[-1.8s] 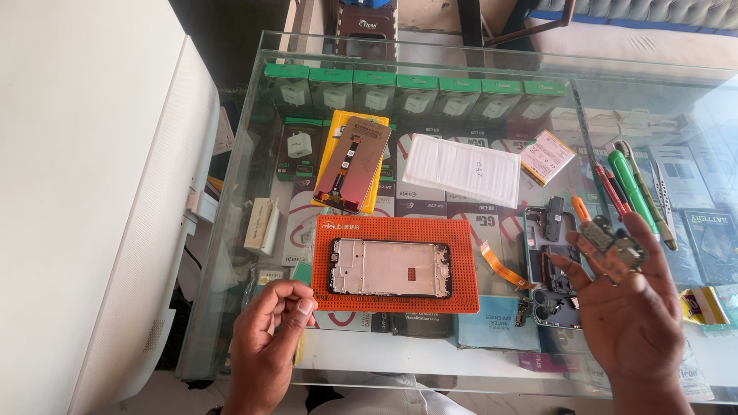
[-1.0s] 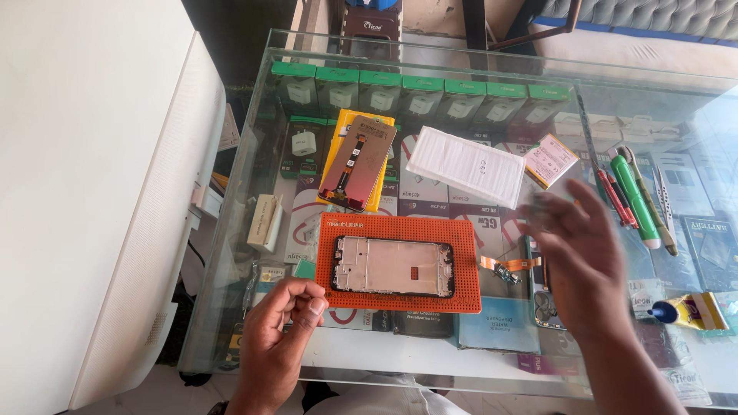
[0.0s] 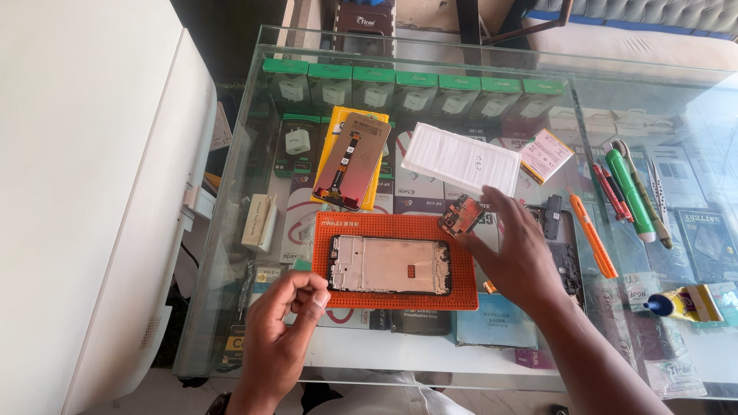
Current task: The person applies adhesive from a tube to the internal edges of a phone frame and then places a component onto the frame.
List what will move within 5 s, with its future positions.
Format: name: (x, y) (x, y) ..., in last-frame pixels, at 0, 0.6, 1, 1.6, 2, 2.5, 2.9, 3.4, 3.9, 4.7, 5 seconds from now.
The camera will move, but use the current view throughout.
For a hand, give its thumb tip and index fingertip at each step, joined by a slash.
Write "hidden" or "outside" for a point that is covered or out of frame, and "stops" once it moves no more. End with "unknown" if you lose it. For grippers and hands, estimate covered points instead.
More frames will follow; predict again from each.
yellow adhesive tube: (692, 303) (692, 303) (689, 294) (556, 336) (466, 346) (437, 324) (422, 303) (447, 264) (433, 265) (451, 212) (519, 231)
blue tube cap: (648, 304) (648, 304) (643, 298) (528, 396) (467, 410) (426, 375) (401, 343) (403, 273) (390, 259) (374, 200) (330, 223)
left hand: (322, 294)/(324, 288) (284, 279)/(281, 298) (281, 270)/(294, 268) (421, 336)/(423, 304) (439, 287)/(443, 282) (431, 276)/(433, 271) (424, 261)/(433, 256) (406, 275)/(409, 256) (376, 233)/(380, 277) (364, 182)/(368, 215) (335, 225)/(328, 217)
right hand: (462, 238)/(491, 188) (718, 302)/(723, 295) (687, 301)/(715, 285) (578, 325)/(579, 302) (455, 293)/(448, 284) (449, 287)/(445, 263) (452, 263)/(440, 260) (465, 265)/(457, 234) (441, 273)/(442, 253) (454, 215)/(456, 196) (522, 237)/(520, 215)

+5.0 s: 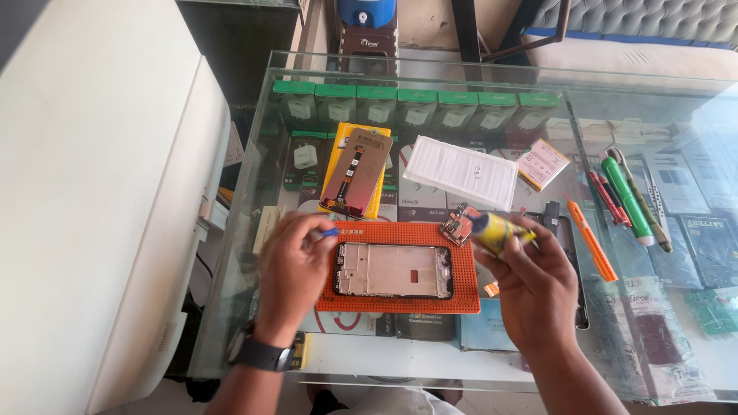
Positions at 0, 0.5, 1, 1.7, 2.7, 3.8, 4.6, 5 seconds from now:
yellow adhesive tube: (498, 233) (494, 251) (483, 252) (436, 245) (424, 238) (407, 237) (405, 238) (418, 230)
blue tube cap: (330, 233) (316, 236) hidden hidden (313, 238) stops
black and silver phone frame: (393, 271) (393, 271) (393, 272) (399, 273) (390, 253) (387, 258) stops
left hand: (335, 235)/(328, 228) (312, 237)/(303, 220) (360, 292)/(360, 221) (374, 256)/(371, 196) (342, 206)/(400, 189) (348, 212)/(399, 192) stops
right hand: (513, 243)/(511, 222) (510, 259)/(507, 237) (497, 261)/(495, 240) (448, 250)/(443, 229) (425, 251)/(430, 226) (409, 246)/(415, 224) (408, 246)/(411, 224) (419, 239)/(426, 217)

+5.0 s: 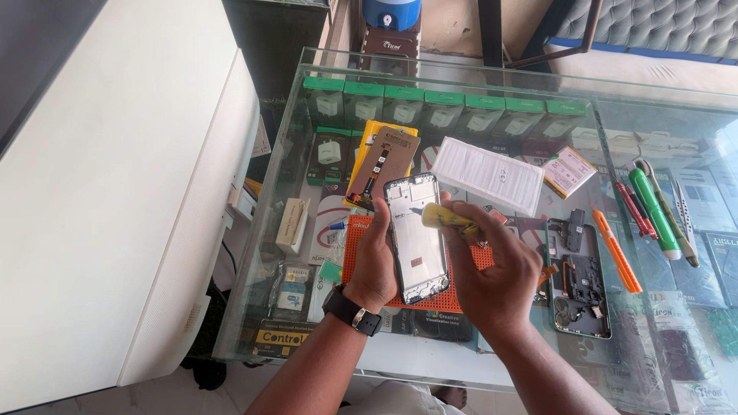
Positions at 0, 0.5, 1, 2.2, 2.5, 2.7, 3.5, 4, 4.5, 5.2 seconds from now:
yellow adhesive tube: (447, 219) (436, 223) (443, 214) (450, 219) (448, 217) (448, 217) (448, 222) (449, 225) (452, 229) (454, 235)
black and silver phone frame: (416, 239) (417, 241) (417, 241) (430, 248) stops
left hand: (373, 200)/(426, 190) (373, 199)/(424, 187) (376, 201)/(424, 197) (407, 206)/(401, 168) stops
right hand: (448, 228)/(456, 207) (438, 232)/(446, 211) (447, 223)/(458, 200) (461, 230)/(461, 203) (458, 229)/(458, 200) (458, 227)/(455, 198) (459, 233)/(455, 205) (460, 237)/(457, 211) (464, 241)/(459, 215) (464, 248)/(462, 222)

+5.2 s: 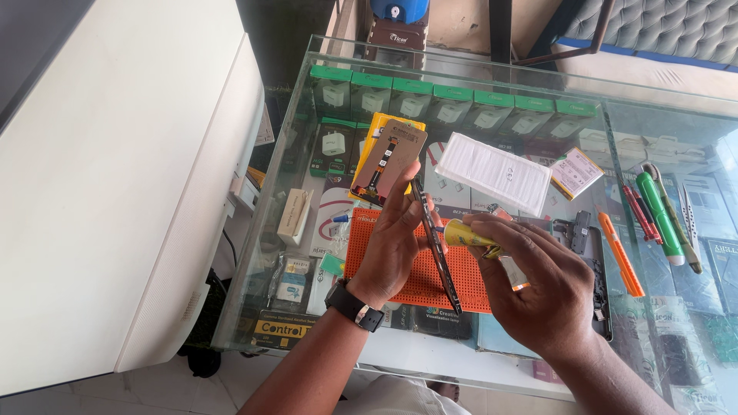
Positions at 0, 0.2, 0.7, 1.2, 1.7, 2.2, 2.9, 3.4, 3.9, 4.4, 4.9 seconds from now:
yellow adhesive tube: (468, 236) (470, 237) (472, 243) (470, 241) (473, 244) (515, 225) (651, 280) (620, 275) (594, 272) (534, 278) (527, 278)
blue tube cap: (340, 219) (340, 219) (340, 219) (340, 219) (340, 219) (340, 219) (340, 219) (340, 219) (350, 215) (443, 266) (446, 266)
black and silver phone frame: (436, 246) (436, 246) (436, 246) (436, 246) (435, 245) (435, 246) (407, 249) (415, 257) stops
left hand: (416, 204)/(414, 164) (418, 203)/(414, 164) (417, 203)/(414, 163) (418, 204)/(414, 163) (417, 203)/(414, 163) (414, 204)/(413, 164) (354, 221)/(368, 196) (330, 232)/(342, 209) (346, 214)/(347, 205) (442, 264)/(448, 252) (444, 268)/(450, 255)
right hand: (478, 250)/(479, 223) (481, 250)/(479, 224) (485, 258)/(483, 229) (481, 256)/(480, 228) (483, 259)/(482, 231) (523, 239)/(539, 212) (658, 297)/(658, 277) (628, 291)/(628, 265) (599, 290)/(597, 264) (540, 295)/(537, 263) (531, 293)/(528, 263)

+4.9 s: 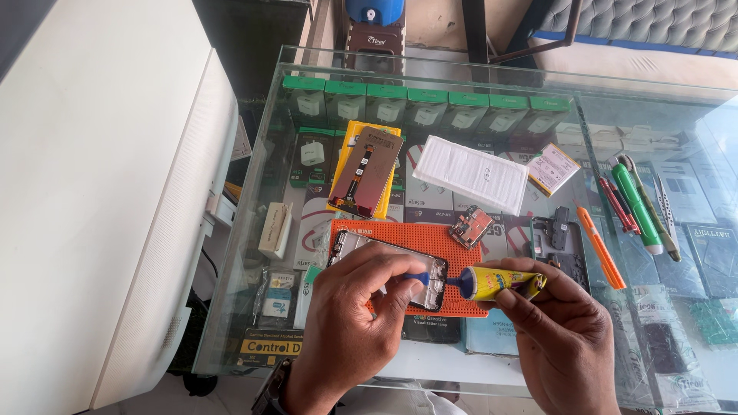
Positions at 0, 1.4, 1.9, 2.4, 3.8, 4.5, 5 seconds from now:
yellow adhesive tube: (499, 285) (698, 311) (711, 315) stops
blue tube cap: (419, 278) (658, 302) (662, 302) stops
orange flex cable: (515, 285) (515, 285) (515, 285) (515, 285) (520, 286) (534, 280) (551, 261)
left hand: (417, 280)/(422, 266) (335, 282)/(341, 225) (338, 287)/(347, 221) (353, 297)/(344, 224) (353, 297)/(352, 235) stops
right hand: (510, 296)/(505, 265) (711, 294)/(713, 294) (579, 283)/(579, 269) (560, 293)/(558, 283) (543, 285)/(538, 256) (567, 289)/(566, 267) (585, 280)/(590, 265)

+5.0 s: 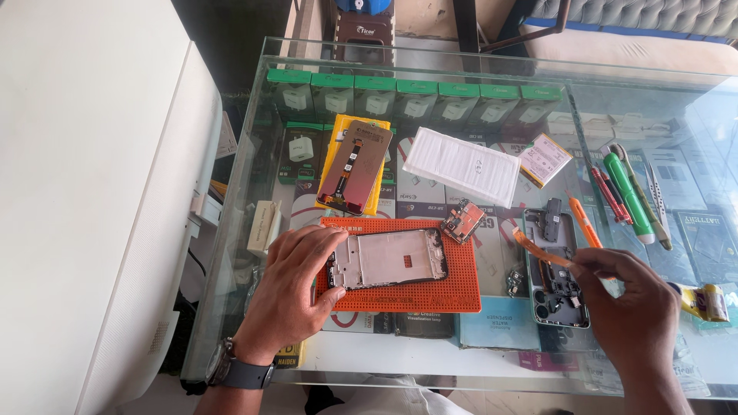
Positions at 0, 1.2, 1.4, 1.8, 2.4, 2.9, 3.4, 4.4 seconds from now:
small thin black flex component: hidden hidden hidden (558, 308) (532, 298) (427, 289) (412, 306) (399, 273)
left hand: (344, 292)/(341, 232) (342, 291)/(341, 233) (343, 292)/(341, 232) (343, 292)/(340, 232) (344, 292)/(341, 232) (346, 299)/(342, 237) (342, 278)/(335, 233) (343, 269)/(332, 263)
right hand: (575, 271)/(580, 256) (577, 311)/(574, 296) (566, 307)/(564, 297) (567, 310)/(566, 299) (543, 285)/(533, 280) (442, 278)/(432, 294) (432, 282)/(418, 291) (412, 272)/(410, 232)

